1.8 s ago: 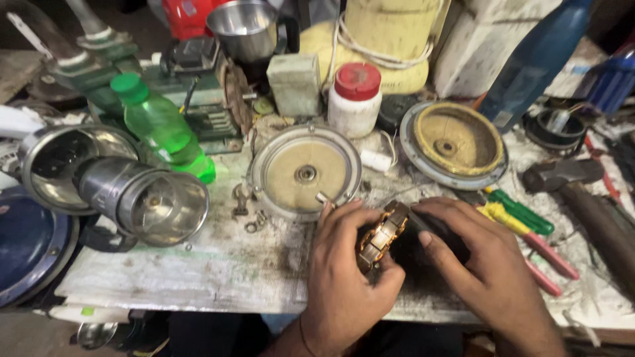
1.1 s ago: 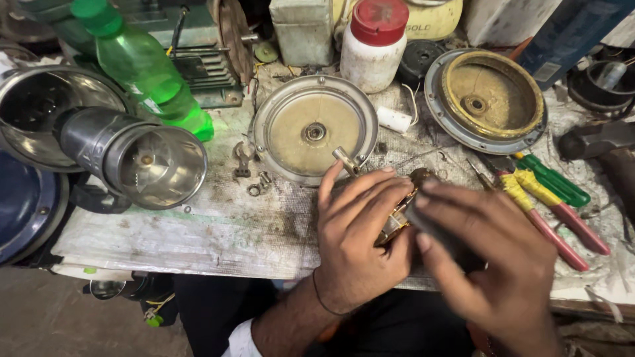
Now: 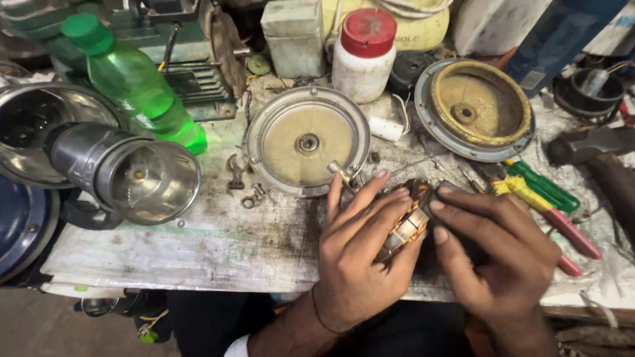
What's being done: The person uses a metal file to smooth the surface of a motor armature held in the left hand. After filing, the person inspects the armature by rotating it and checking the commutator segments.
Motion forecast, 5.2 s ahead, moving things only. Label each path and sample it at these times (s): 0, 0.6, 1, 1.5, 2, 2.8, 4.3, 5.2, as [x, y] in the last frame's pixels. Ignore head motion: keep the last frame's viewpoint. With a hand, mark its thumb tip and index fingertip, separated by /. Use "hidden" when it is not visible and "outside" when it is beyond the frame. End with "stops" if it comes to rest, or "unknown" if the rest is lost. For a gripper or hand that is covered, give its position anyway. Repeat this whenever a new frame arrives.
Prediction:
copper-wound motor armature with shaft: [404, 223] [398, 232] [400, 214] [399, 201] [383, 195] [416, 212] [432, 198] [426, 198]
dark gray sandpaper piece: [451, 213] [428, 244] [431, 216] [438, 199] [479, 166] [498, 172] [455, 222] [468, 194]
left hand: [414, 232]/[406, 204] [399, 249]/[401, 217] [407, 222]/[403, 194] [406, 211]/[396, 181] [398, 207]/[370, 185] [428, 223]/[418, 197] [429, 209]/[432, 188] [431, 207]/[425, 188]
right hand: [438, 229]/[436, 202] [410, 281]/[409, 255] [418, 235]/[426, 215] [438, 191]/[436, 166] [462, 172]/[479, 137] [476, 184]/[494, 151] [432, 239]/[440, 213] [484, 201]/[478, 173]

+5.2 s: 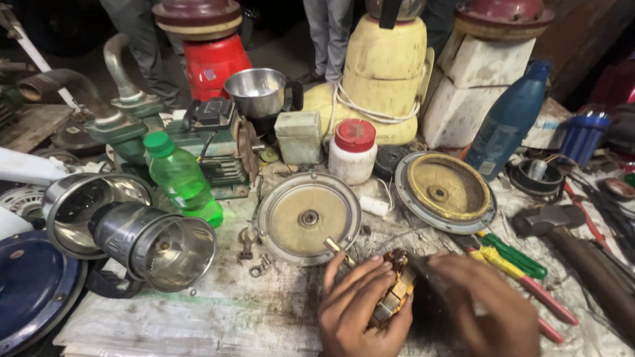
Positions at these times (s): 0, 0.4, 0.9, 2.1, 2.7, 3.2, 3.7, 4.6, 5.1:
dark gray sandpaper piece: [433, 283] [473, 251] [478, 247] [480, 252] [441, 285] [431, 288] [446, 279] [458, 273] [430, 278]
left hand: [400, 296]/[391, 279] [397, 288]/[384, 267] [401, 287]/[387, 266] [406, 289]/[392, 267] [402, 286]/[386, 264] [406, 292]/[392, 272] [406, 292]/[392, 274] [410, 293]/[398, 273] [412, 291]/[398, 271]
right hand: [449, 289]/[438, 264] [495, 249]/[488, 227] [475, 260]/[487, 218] [475, 258]/[476, 244] [466, 318]/[425, 270] [429, 326]/[423, 273] [435, 302]/[460, 266] [437, 291]/[468, 241] [438, 294]/[426, 270]

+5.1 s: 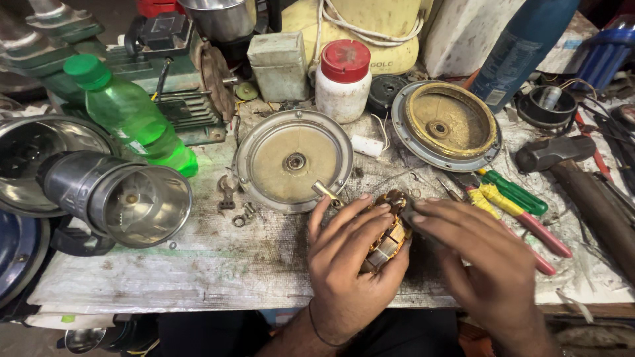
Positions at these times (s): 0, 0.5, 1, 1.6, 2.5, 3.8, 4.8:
copper-wound motor armature with shaft: [388, 234] [386, 234] [386, 235] [393, 238] [398, 244] [397, 239] [402, 242]
dark gray sandpaper piece: [425, 224] [423, 233] [425, 248] [436, 245] [442, 249] [426, 250] [435, 246]
left hand: [403, 239]/[388, 218] [399, 239]/[386, 218] [403, 243]/[390, 222] [402, 248]/[396, 228] [410, 252]/[402, 234] [401, 250]/[396, 231] [412, 251]/[404, 232]
right hand: [432, 241]/[421, 216] [417, 248]/[410, 213] [418, 267]/[419, 226] [420, 264]/[426, 219] [434, 257]/[430, 225] [424, 263]/[415, 231] [437, 265]/[425, 235]

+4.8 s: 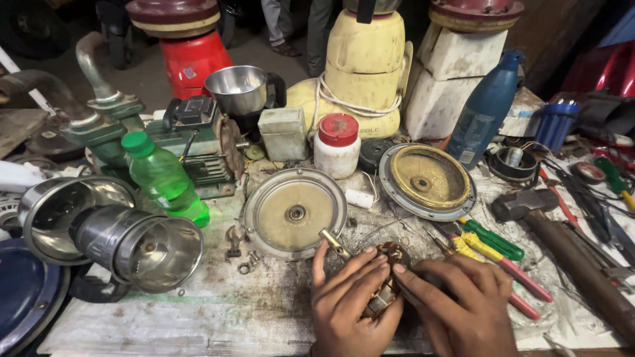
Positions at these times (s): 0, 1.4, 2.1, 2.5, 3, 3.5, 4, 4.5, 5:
dark gray sandpaper piece: [415, 284] [415, 257] [422, 246] [425, 245] [423, 262] [424, 265] [422, 265] [428, 253] [421, 259]
right hand: [419, 303]/[404, 273] [401, 302]/[394, 285] [423, 276]/[410, 265] [432, 268]/[416, 249] [414, 304]/[393, 290] [422, 291]/[403, 272] [413, 296]/[397, 283] [427, 285]/[406, 266] [414, 287]/[398, 279]

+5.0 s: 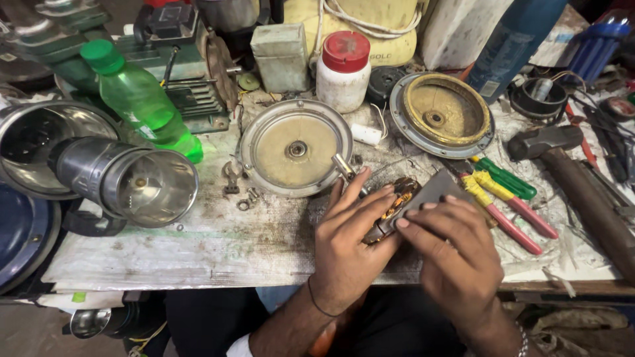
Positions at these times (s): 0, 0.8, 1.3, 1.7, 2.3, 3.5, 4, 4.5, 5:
dark gray sandpaper piece: [433, 198] [442, 191] [444, 182] [440, 186] [431, 186] [430, 196] [434, 189] [425, 201] [425, 199]
left hand: [400, 225]/[393, 198] [406, 230]/[398, 202] [418, 230]/[396, 199] [405, 226]/[389, 190] [400, 228]/[386, 203] [396, 228]/[390, 203] [401, 230]/[391, 203] [395, 227]/[390, 201] [395, 225]/[387, 201]
right hand: [421, 227]/[406, 219] [430, 214]/[416, 205] [435, 207]/[424, 193] [435, 210]/[422, 196] [429, 215]/[411, 205] [429, 224]/[412, 215] [431, 224]/[417, 213] [422, 233]/[404, 224] [416, 224]/[404, 221]

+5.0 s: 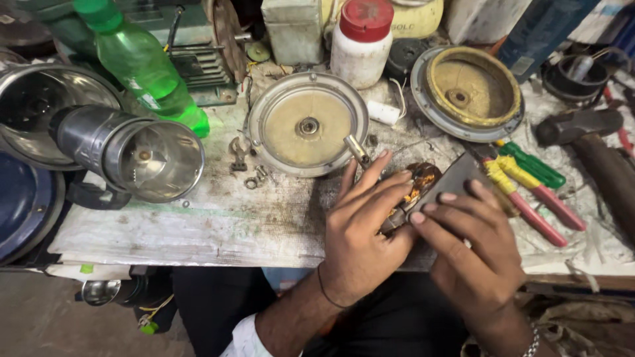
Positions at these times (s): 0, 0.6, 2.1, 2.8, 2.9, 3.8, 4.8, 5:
dark gray sandpaper piece: [450, 187] [462, 180] [460, 187] [465, 175] [460, 181] [470, 171] [467, 176] [449, 198]
right hand: [438, 214]/[426, 210] [452, 210]/[435, 203] [445, 216]/[429, 207] [460, 209]/[443, 191] [459, 217]/[439, 197] [466, 212]/[447, 192] [460, 212]/[440, 189] [439, 226]/[418, 213]

